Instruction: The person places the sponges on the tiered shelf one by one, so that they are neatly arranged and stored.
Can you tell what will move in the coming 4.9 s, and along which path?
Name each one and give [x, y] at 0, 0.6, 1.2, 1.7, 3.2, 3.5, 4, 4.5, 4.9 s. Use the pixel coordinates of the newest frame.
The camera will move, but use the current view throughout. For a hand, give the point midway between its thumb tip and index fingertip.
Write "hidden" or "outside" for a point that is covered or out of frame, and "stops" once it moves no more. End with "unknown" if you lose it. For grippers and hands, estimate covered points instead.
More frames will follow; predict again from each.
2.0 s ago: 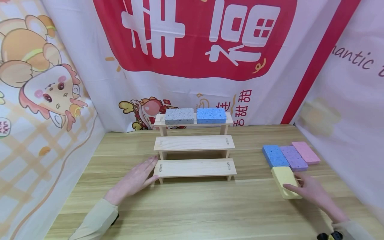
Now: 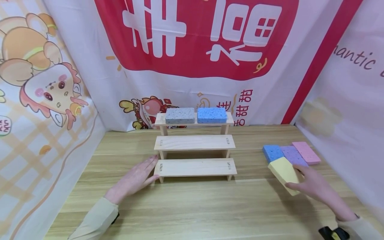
yellow sponge: [284, 175] [267, 157] [240, 148] [221, 144] [183, 140] [182, 139] stops
right hand: [285, 174] [267, 158] [240, 148] [220, 144] [182, 140] [182, 139] [179, 139] stops

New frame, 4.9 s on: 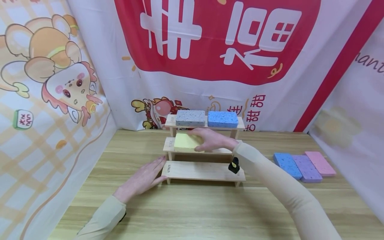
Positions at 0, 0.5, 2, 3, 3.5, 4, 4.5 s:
right hand: [188, 141] [194, 142] [236, 145] [275, 147] [296, 152] [310, 156] [321, 158]

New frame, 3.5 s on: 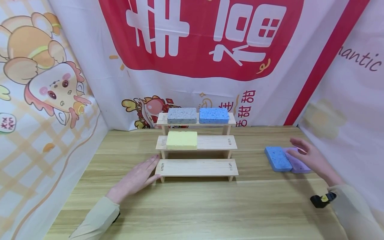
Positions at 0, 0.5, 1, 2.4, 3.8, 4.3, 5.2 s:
right hand: [285, 145] [299, 148] [309, 150] [310, 156] [311, 157] stops

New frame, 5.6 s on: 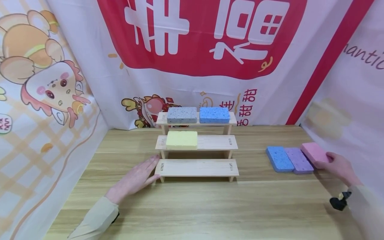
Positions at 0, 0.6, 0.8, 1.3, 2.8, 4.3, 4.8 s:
pink sponge: [315, 154] [310, 151] [305, 150] [293, 148] [260, 147] [223, 143] [217, 142]
right hand: [318, 157] [312, 154] [307, 154] [294, 152] [263, 150] [226, 144] [220, 142]

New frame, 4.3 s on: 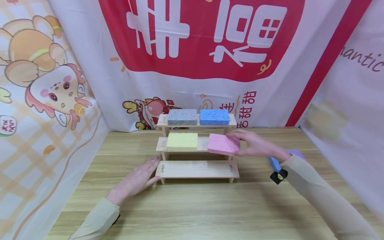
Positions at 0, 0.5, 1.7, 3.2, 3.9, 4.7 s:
pink sponge: [223, 144] [218, 143] stops
right hand: [226, 145] [220, 143] [217, 142] [217, 142] [225, 141] [249, 142]

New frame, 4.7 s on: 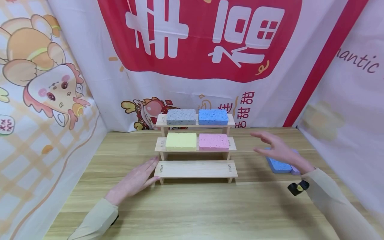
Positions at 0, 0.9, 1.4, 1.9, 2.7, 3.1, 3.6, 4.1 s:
purple sponge: [295, 168] [295, 168] [295, 168] [297, 161] [297, 161] [298, 161] [300, 160] [296, 157]
right hand: [247, 142] [282, 150] [292, 156] [292, 162] [295, 165] [294, 164] [300, 162] [294, 159]

